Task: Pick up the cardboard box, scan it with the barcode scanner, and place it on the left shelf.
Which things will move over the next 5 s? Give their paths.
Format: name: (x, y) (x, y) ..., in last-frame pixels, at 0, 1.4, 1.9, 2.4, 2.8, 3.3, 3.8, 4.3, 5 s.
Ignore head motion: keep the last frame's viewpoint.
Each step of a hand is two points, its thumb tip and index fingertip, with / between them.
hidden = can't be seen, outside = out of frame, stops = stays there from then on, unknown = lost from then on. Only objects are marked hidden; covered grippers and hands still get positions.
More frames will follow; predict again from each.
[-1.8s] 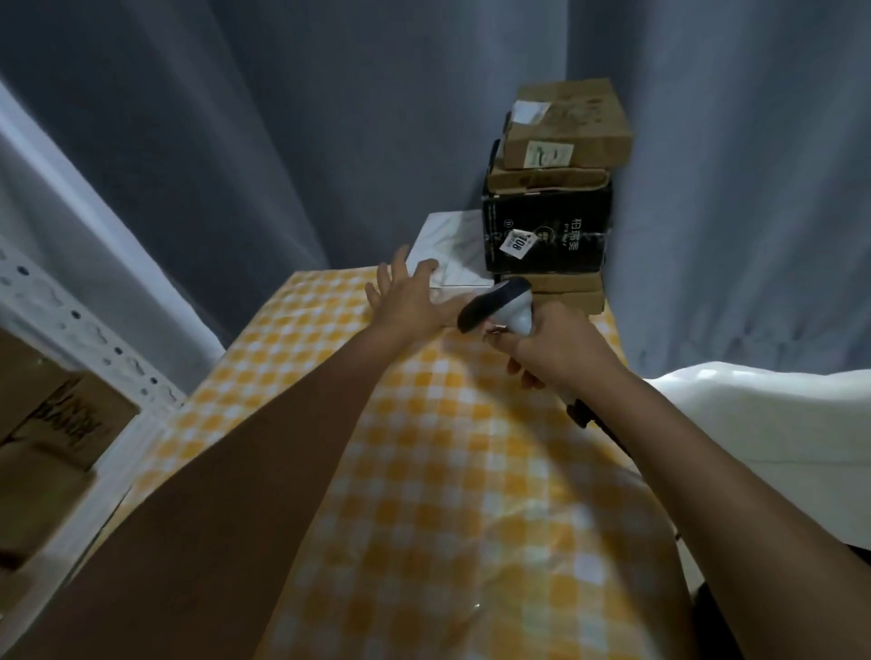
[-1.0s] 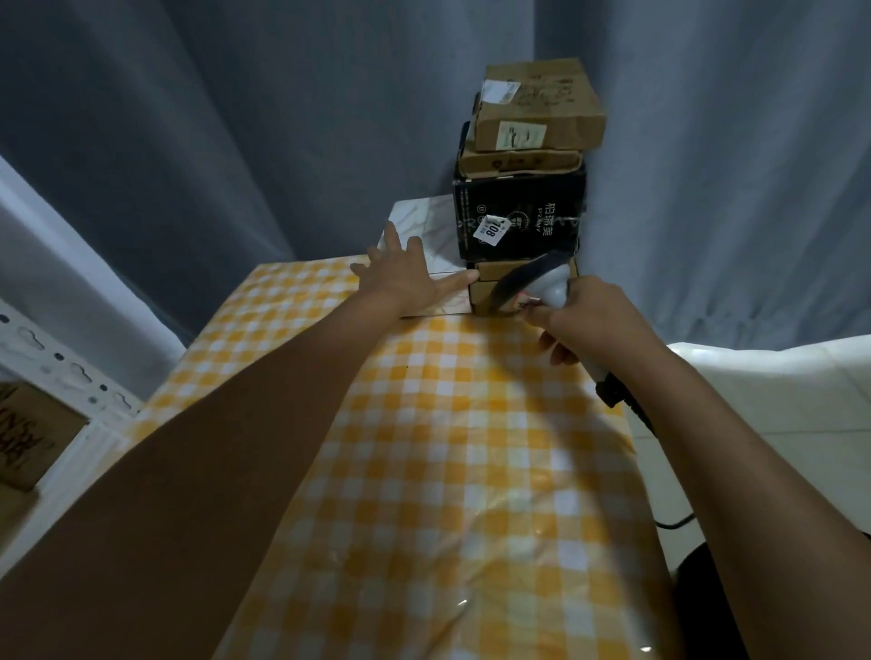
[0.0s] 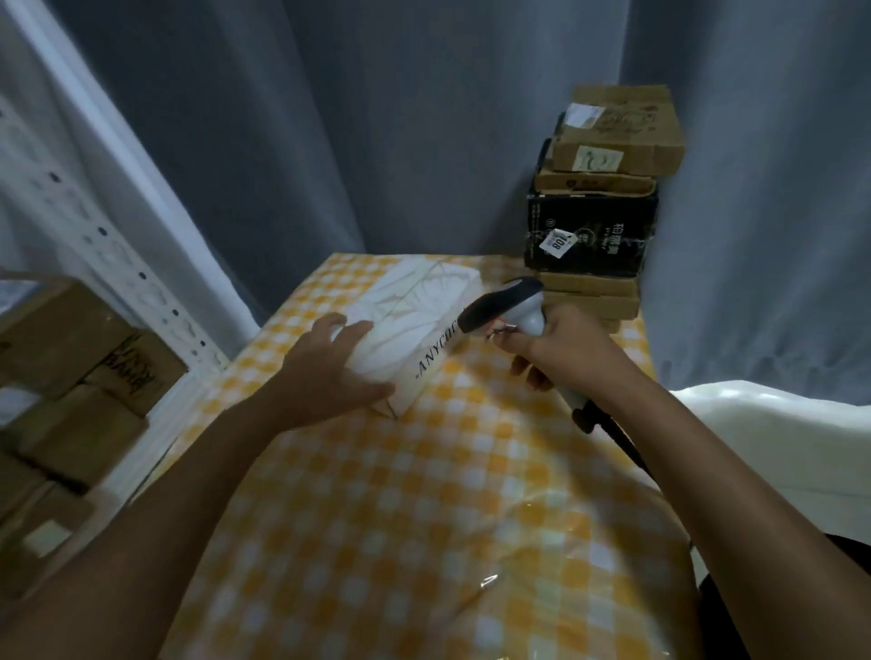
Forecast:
handheld barcode scanner: (512, 308) (363, 312) (298, 285) (244, 317) (242, 332) (259, 330) (203, 342) outside outside
white patterned box: (408, 327) (268, 378) (263, 396) (257, 418) (271, 408) (271, 410) (182, 430) hidden hidden
left hand: (398, 391)/(366, 326) (265, 399)/(235, 381) unknown
right hand: (494, 333)/(507, 352) (343, 352)/(355, 361) (268, 328)/(288, 348) (218, 362)/(237, 389) (219, 375)/(241, 404) (231, 376)/(252, 400) (175, 389)/(201, 414) outside outside

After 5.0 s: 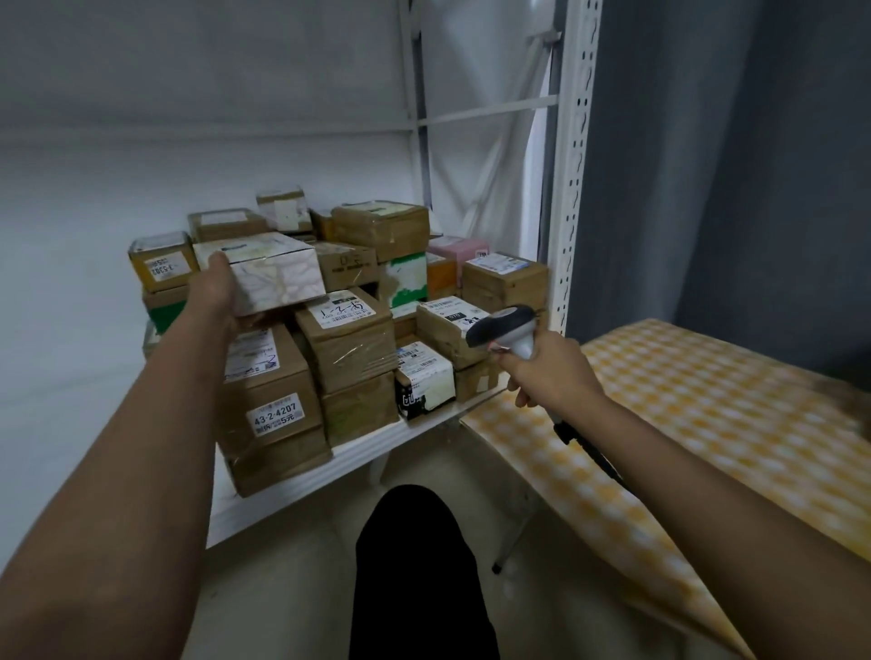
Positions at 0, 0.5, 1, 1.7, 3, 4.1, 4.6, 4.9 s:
handheld barcode scanner: (509, 331) (508, 335) (511, 339) outside outside outside outside outside
brown box with Happy lettering: outside outside outside outside outside (732, 391) (748, 400) (748, 398)
left hand: (217, 253)/(238, 267) (216, 240)/(219, 278) (340, 260)/(296, 226) (759, 380)/(738, 340) outside (708, 412)/(698, 416) (714, 432)/(721, 427) (713, 432)/(719, 426)
right hand: (492, 348)/(510, 364) (492, 353)/(509, 376) (496, 357)/(512, 381) outside outside outside outside/(869, 446) outside

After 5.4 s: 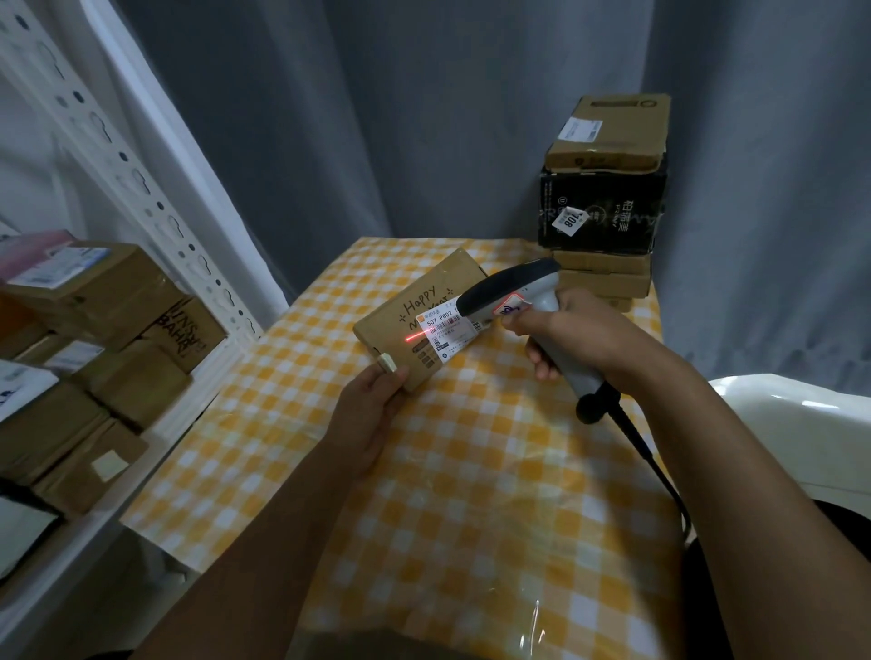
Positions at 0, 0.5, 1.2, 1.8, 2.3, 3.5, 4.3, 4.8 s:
handheld barcode scanner: (523, 291) (517, 300) (265, 305) (145, 358) (223, 311) (396, 289) (638, 262) (638, 270)
brown box with Happy lettering: (422, 316) (418, 321) (109, 328) outside (49, 268) (71, 260) stops
left hand: (405, 373)/(411, 359) (391, 361)/(405, 359) (94, 419)/(83, 412) outside (32, 256)/(56, 270) (270, 318)/(299, 338) (582, 134)/(539, 177) (554, 140)/(556, 162)
right hand: (508, 321)/(519, 344) (503, 326)/(511, 348) (248, 346)/(280, 362) (124, 399)/(179, 411) (209, 350)/(243, 359) (386, 322)/(406, 343) (618, 286)/(627, 306) (618, 293)/(630, 321)

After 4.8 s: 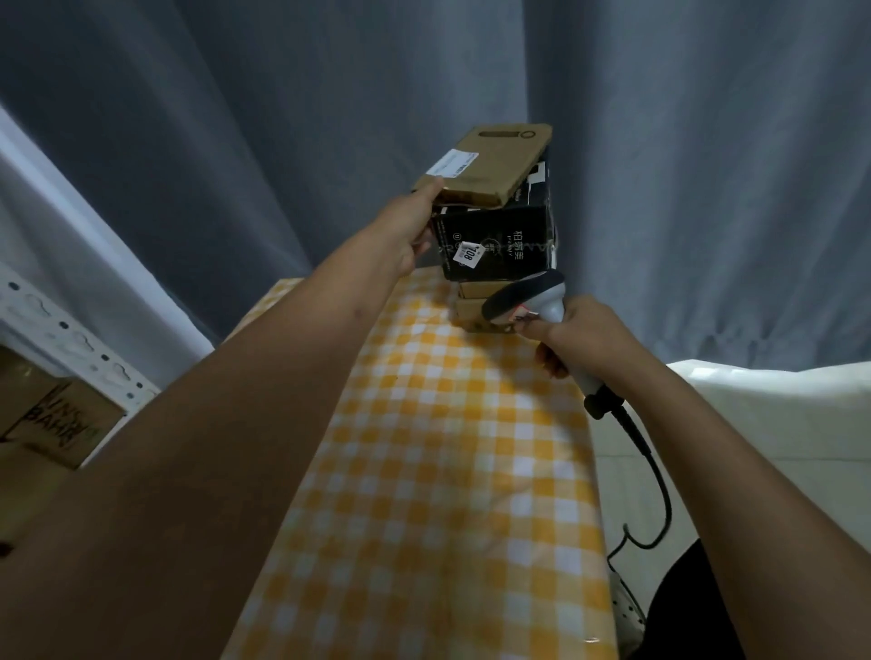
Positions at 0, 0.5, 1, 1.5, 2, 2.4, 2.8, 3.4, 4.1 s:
handheld barcode scanner: (535, 299) (498, 312) (447, 346) (423, 354) (409, 357) (380, 359) (377, 368) (380, 368) (317, 394)
flat brown cardboard box: (486, 163) (344, 242) (334, 384) (328, 389) (335, 374) (336, 370) (337, 370) (337, 369) (247, 441)
left hand: (438, 179)/(443, 202) (285, 267)/(297, 272) (297, 442)/(292, 415) (272, 451)/(277, 441) (298, 438)/(273, 419) (302, 439)/(276, 411) (304, 440)/(280, 414) (302, 440)/(279, 414) (140, 502)/(136, 487)
right hand: (520, 324)/(535, 350) (482, 334)/(497, 356) (431, 369)/(450, 399) (411, 382)/(431, 404) (398, 386)/(415, 406) (368, 391)/(385, 409) (369, 399)/(389, 423) (371, 399)/(394, 422) (307, 426)/(347, 453)

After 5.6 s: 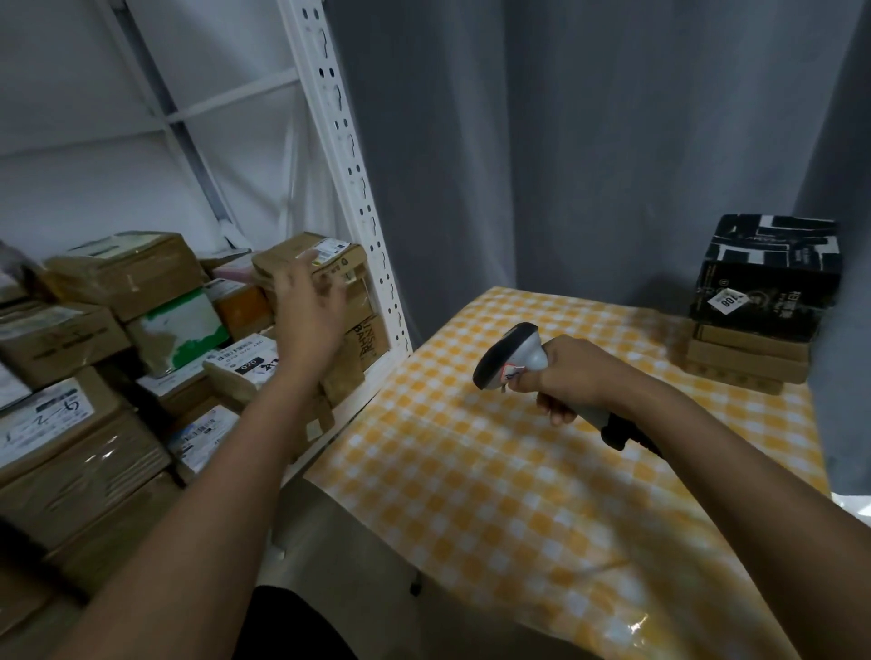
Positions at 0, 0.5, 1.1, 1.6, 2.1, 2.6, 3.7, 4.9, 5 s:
handheld barcode scanner: (517, 355) (707, 345) (836, 354) (848, 353) (732, 360) (712, 358) (729, 343) (599, 336) (587, 340)
black printed box: (766, 276) (766, 276) (780, 270) (750, 268) (569, 325) (591, 359) (602, 387) (493, 372) (494, 374)
left hand: (340, 278)/(311, 256) (573, 340)/(569, 328) (747, 242)/(732, 290) (705, 253)/(702, 273) (559, 369)/(540, 304) (595, 414)/(568, 361) (575, 397)/(571, 397) (502, 427)/(495, 413) (504, 426)/(492, 411)
right hand: (512, 379)/(527, 395) (689, 362)/(699, 382) (809, 373)/(815, 395) (817, 371)/(824, 389) (707, 379)/(719, 402) (690, 374)/(702, 398) (702, 356)/(690, 364) (578, 366)/(578, 374) (569, 373)/(573, 382)

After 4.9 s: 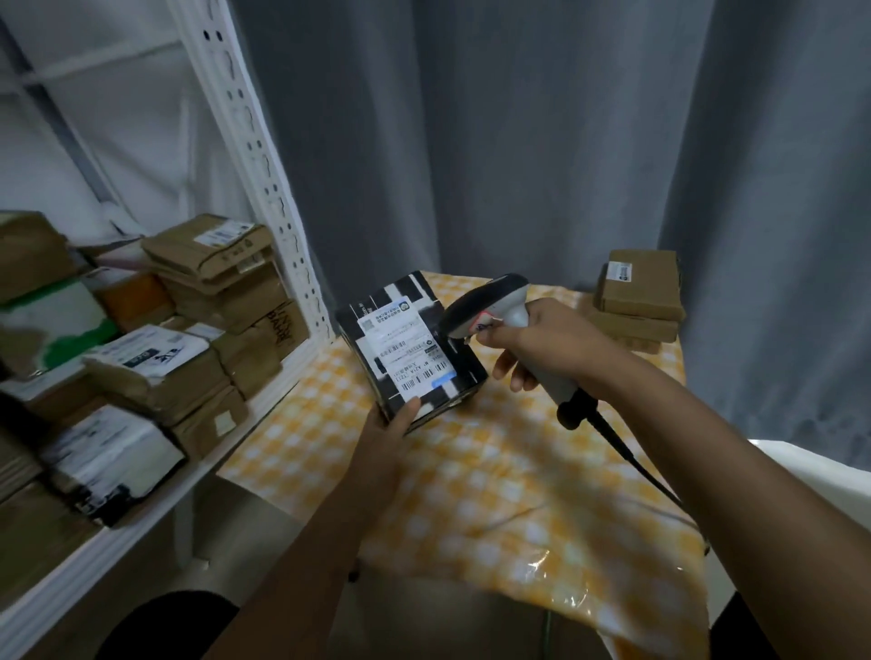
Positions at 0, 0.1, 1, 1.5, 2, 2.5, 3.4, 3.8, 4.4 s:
handheld barcode scanner: (498, 305) (487, 309) (474, 318) (482, 305) (321, 253) (204, 331) (144, 372) (151, 368) (332, 323)
black printed box: (410, 350) (410, 352) (406, 353) (405, 355) (195, 297) outside outside outside outside
left hand: (420, 402)/(414, 390) (421, 400)/(411, 389) (416, 398)/(410, 389) (416, 394)/(408, 388) (227, 356)/(174, 342) outside outside outside (254, 325)/(247, 257)
right hand: (479, 334)/(482, 342) (471, 341)/(477, 350) (463, 349)/(477, 371) (469, 338)/(485, 356) (297, 300)/(318, 326) (184, 377)/(226, 402) (119, 411)/(173, 421) (131, 409)/(183, 425) (326, 357)/(342, 368)

